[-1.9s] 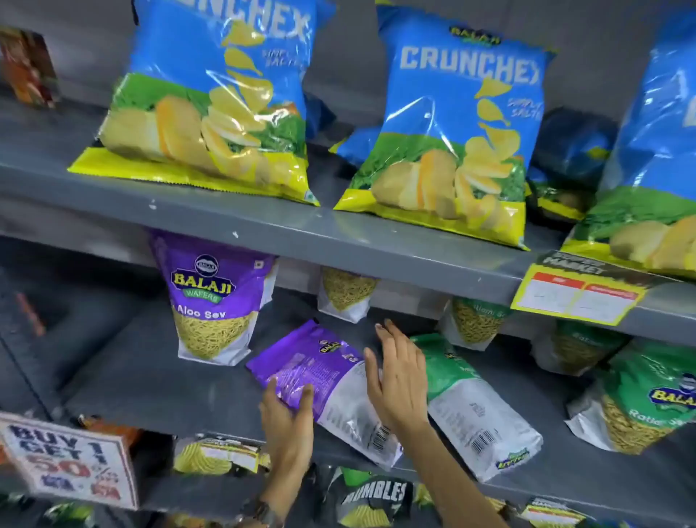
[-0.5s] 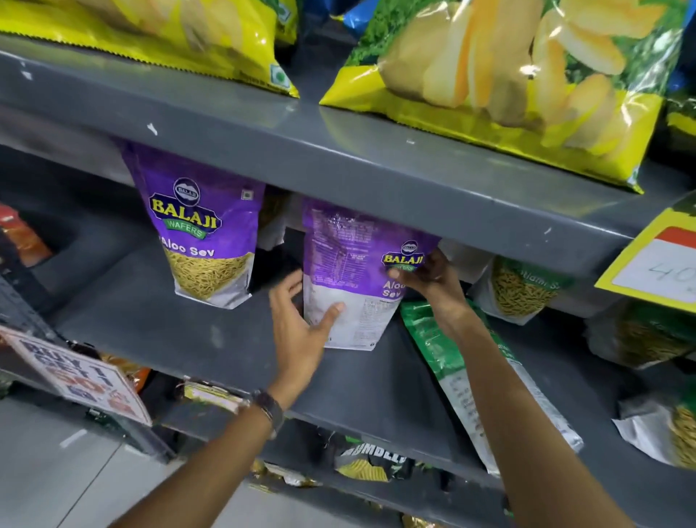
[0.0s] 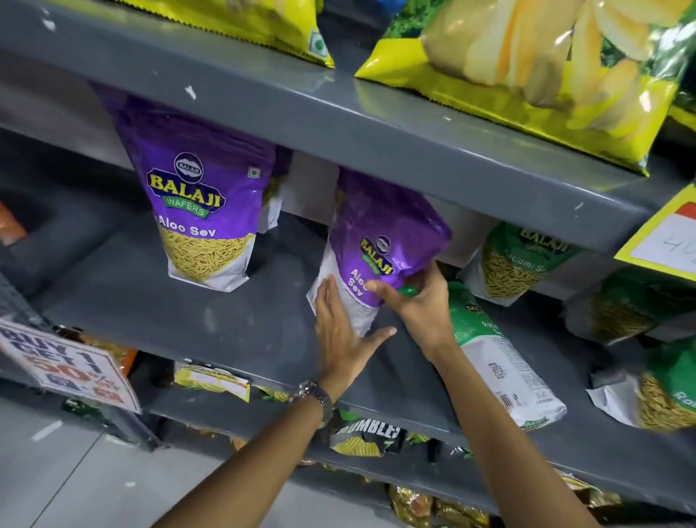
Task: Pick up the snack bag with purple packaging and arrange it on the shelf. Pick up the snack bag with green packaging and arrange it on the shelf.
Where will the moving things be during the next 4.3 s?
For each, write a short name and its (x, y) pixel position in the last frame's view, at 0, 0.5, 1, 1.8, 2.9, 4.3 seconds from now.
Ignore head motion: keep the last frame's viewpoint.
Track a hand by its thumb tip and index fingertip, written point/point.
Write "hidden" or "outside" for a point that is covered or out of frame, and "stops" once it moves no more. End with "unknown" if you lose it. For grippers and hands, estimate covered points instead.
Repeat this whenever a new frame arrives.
purple Balaji Aloo Sev bag: (372, 253) (355, 254) (358, 252) (359, 254) (358, 264) (358, 264)
green Balaji Ratlami Sev bag: (495, 357) (495, 357) (495, 357) (495, 357) (549, 345) (580, 338)
left hand: (401, 322)/(332, 275) (336, 306)/(316, 264) (331, 294)/(307, 261) (332, 295)/(300, 258) (503, 348)/(481, 322) (580, 378)/(532, 317)
right hand: (366, 286)/(393, 260) (368, 264)/(406, 231) (366, 274)/(393, 254) (367, 274)/(396, 259) (546, 356)/(541, 340) (619, 355)/(624, 339)

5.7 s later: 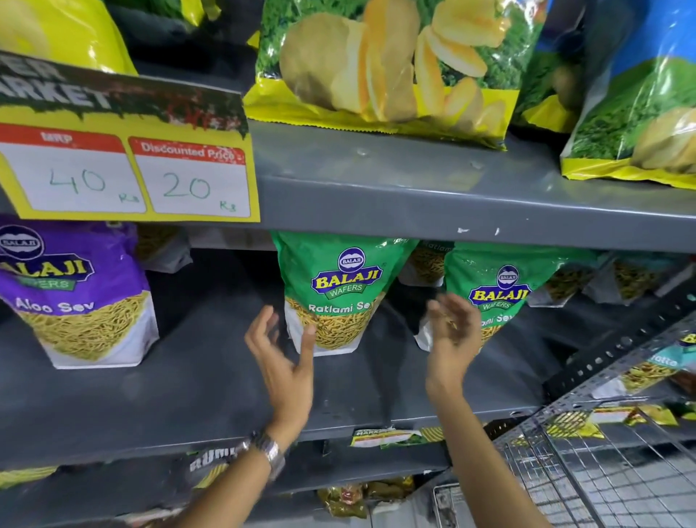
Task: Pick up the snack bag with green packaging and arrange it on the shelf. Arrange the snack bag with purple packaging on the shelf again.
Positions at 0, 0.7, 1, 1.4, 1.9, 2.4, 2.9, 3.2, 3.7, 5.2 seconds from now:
purple Balaji Aloo Sev bag: (63, 292) (63, 292) (63, 292) (63, 292) (63, 292) (63, 292) (63, 292) (63, 292) (63, 292) (3, 338)
green Balaji Ratlami Sev bag: (339, 290) (339, 290) (339, 290) (339, 290) (339, 290) (347, 293) (365, 330) (370, 330) (380, 346) (380, 346)
green Balaji Ratlami Sev bag: (496, 294) (485, 300) (497, 319) (509, 335) (524, 336) stops
left hand: (313, 328)/(275, 307) (464, 305)/(438, 298) (465, 324)/(465, 327) (478, 348)/(471, 342) (326, 343)/(282, 331) (295, 308)/(302, 302) (296, 359)/(308, 350) (296, 361)/(308, 351) (164, 368)/(158, 348) outside
right hand: (430, 305)/(448, 297) (512, 307)/(507, 297) (531, 330)/(528, 322) (551, 350)/(540, 342) (421, 340)/(443, 325) (386, 295)/(373, 296) (407, 337)/(392, 328) (413, 344)/(399, 334) (295, 418)/(310, 401) (113, 365)/(99, 368)

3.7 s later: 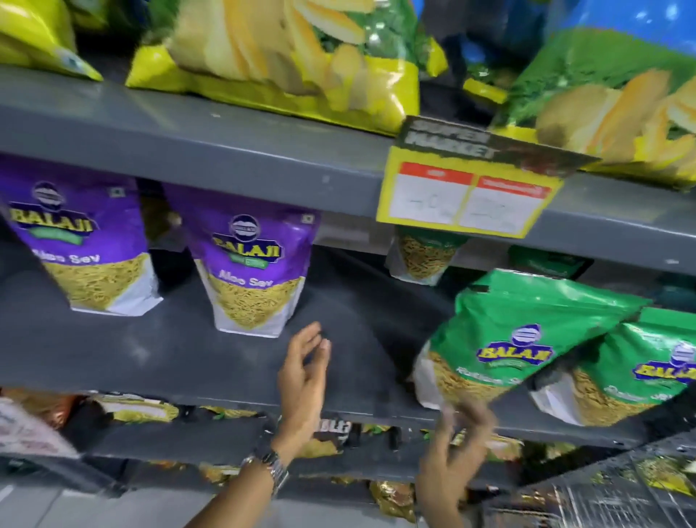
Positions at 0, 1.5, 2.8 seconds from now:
purple Balaji Aloo Sev bag: (246, 259) (237, 300) (226, 299)
purple Balaji Aloo Sev bag: (76, 237) (76, 237) (54, 252)
left hand: (330, 343)/(323, 326) (185, 326)/(192, 326) (12, 289)/(30, 290)
right hand: (449, 402)/(458, 391) (289, 334)/(279, 335) (102, 283)/(95, 273)

